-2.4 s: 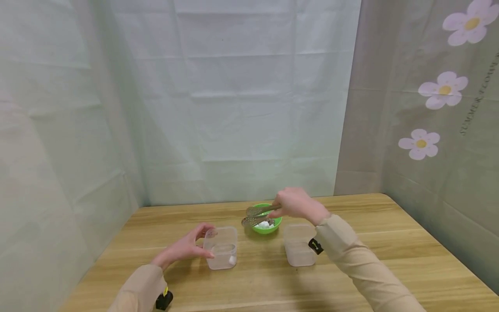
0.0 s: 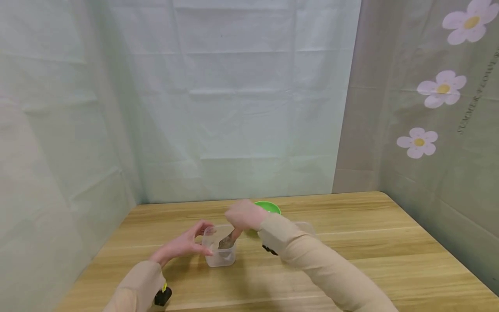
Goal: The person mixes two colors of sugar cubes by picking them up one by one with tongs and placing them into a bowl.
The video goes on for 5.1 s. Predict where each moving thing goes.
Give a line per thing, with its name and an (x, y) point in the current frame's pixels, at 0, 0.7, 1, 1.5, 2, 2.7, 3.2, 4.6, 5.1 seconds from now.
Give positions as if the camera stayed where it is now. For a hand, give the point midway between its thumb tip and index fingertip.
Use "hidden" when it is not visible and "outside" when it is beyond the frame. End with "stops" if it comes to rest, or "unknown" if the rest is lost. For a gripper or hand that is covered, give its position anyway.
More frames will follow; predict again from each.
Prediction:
metal tongs: (234, 235) (237, 229) (238, 228) (249, 216) (270, 205) (285, 205) (286, 206) (301, 198) (318, 200)
white sugar cube: hidden hidden hidden (225, 223) (247, 210) (268, 213) stops
right hand: (227, 235) (239, 234) (242, 233) (251, 221) (269, 210) (285, 212) (284, 212) (302, 209) (317, 211)

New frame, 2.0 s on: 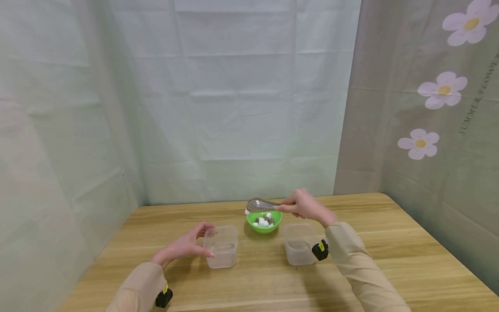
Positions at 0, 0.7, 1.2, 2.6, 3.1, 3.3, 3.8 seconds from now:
metal tongs: (271, 206) (285, 206) (286, 208) (302, 199) (318, 201) (325, 206) (327, 214)
white sugar cube: (247, 211) (268, 214) stops
right hand: (269, 212) (285, 214) (284, 214) (302, 211) (317, 212) (321, 215) (324, 223)

